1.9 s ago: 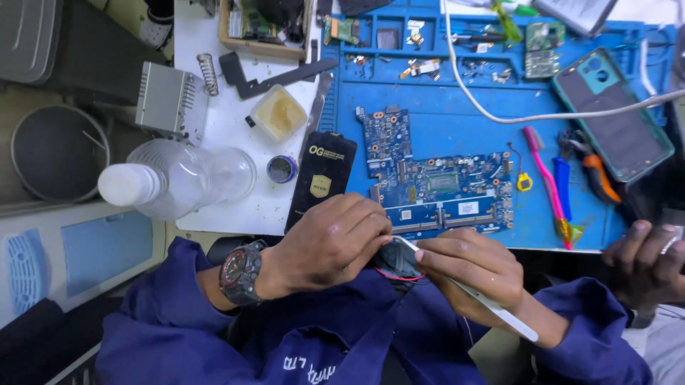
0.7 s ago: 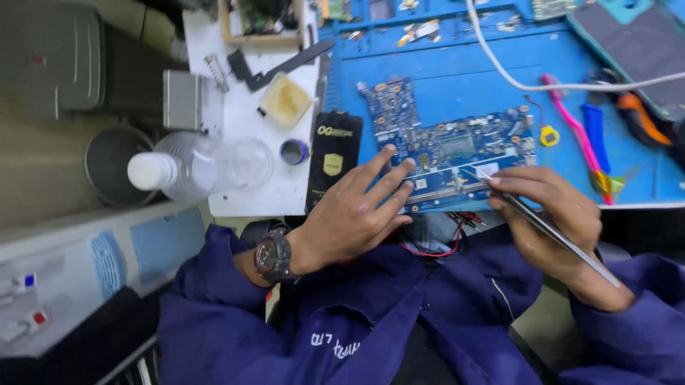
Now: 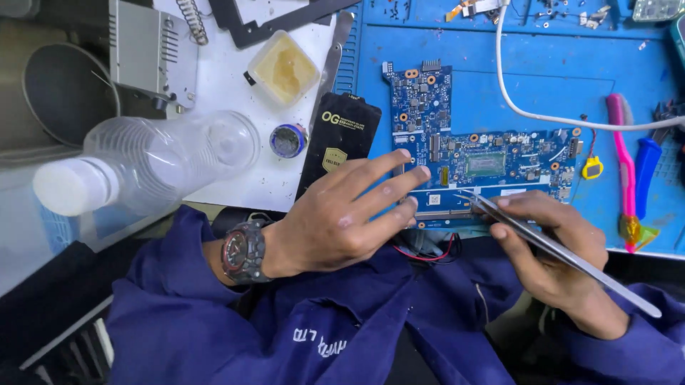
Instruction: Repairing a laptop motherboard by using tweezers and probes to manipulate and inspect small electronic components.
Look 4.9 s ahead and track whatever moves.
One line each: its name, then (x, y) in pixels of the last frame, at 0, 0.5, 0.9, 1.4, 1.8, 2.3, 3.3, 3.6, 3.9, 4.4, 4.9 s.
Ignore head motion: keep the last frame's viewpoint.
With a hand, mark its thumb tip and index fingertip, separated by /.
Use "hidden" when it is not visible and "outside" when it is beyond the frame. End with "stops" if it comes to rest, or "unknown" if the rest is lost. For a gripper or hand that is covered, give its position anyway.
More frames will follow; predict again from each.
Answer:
curved metal tweezers: (563, 255) (511, 216) (502, 217) (504, 218) (507, 217) (505, 219) (505, 220) (505, 217) (504, 217) (502, 225) (508, 222)
left hand: (413, 206)/(406, 204) (392, 179)/(422, 154) (396, 174)/(420, 147) (413, 172)/(423, 138) (405, 170)/(422, 139) (412, 174)/(420, 138) (407, 171)/(421, 140) (405, 171)/(419, 140) (408, 173)/(421, 140) (396, 169)/(419, 140) (408, 179)/(415, 144)
right hand: (499, 229)/(512, 205) (450, 199)/(451, 190) (447, 196)/(446, 191) (447, 197)/(444, 185) (451, 194)/(447, 185) (448, 197)/(445, 188) (448, 198)/(445, 190) (447, 196)/(445, 190) (448, 194)/(445, 188) (446, 204)/(442, 199) (451, 200)/(452, 198)

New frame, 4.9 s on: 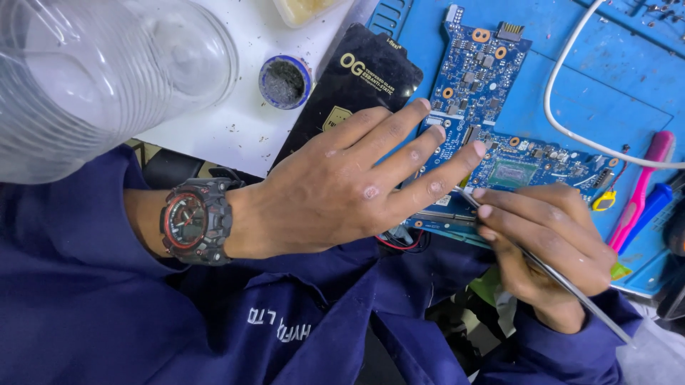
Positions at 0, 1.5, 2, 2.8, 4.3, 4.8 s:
curved metal tweezers: (546, 267) (542, 258) (517, 270) (516, 278) (521, 277) (524, 274)
left hand: (443, 186)/(475, 146) (425, 164)/(427, 160) (435, 160)/(434, 160) (443, 162)/(455, 159) stops
right hand: (479, 219)/(481, 217) (486, 213)/(485, 210) (476, 218)/(476, 209) (480, 224)/(482, 213) (484, 225)/(479, 209) (498, 231)/(483, 207)

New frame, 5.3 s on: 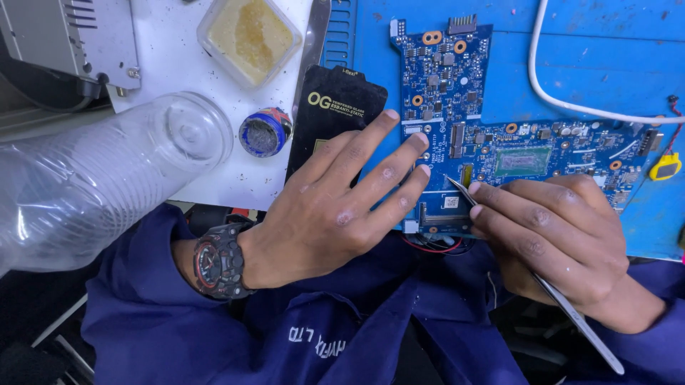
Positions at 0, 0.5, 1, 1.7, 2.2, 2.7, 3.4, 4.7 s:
curved metal tweezers: (535, 275) (544, 269) (555, 267) (533, 274) (530, 271) (533, 272) (536, 269) (538, 271)

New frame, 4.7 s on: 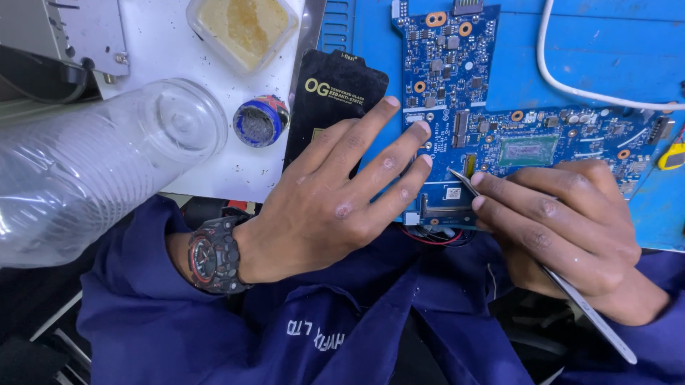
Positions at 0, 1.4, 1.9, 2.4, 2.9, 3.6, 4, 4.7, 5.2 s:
curved metal tweezers: (543, 265) (540, 265) (537, 267) (542, 266) (542, 269) (611, 298) (599, 283) (562, 252) (552, 251)
left hand: (407, 165)/(422, 159) (406, 166)/(418, 162) (408, 166)/(419, 160) (405, 169)/(420, 162) (406, 167)/(421, 160) (433, 184)/(431, 159) (440, 221)/(428, 216) (411, 195)/(404, 179) (410, 213)/(404, 174)
right hand: (477, 217)/(472, 204) (477, 214)/(472, 201) (475, 216)/(471, 205) (477, 212)/(475, 203) (473, 213)/(471, 205) (568, 277)/(562, 255) (570, 285)/(548, 249) (480, 213)/(483, 201) (473, 215)/(479, 208)

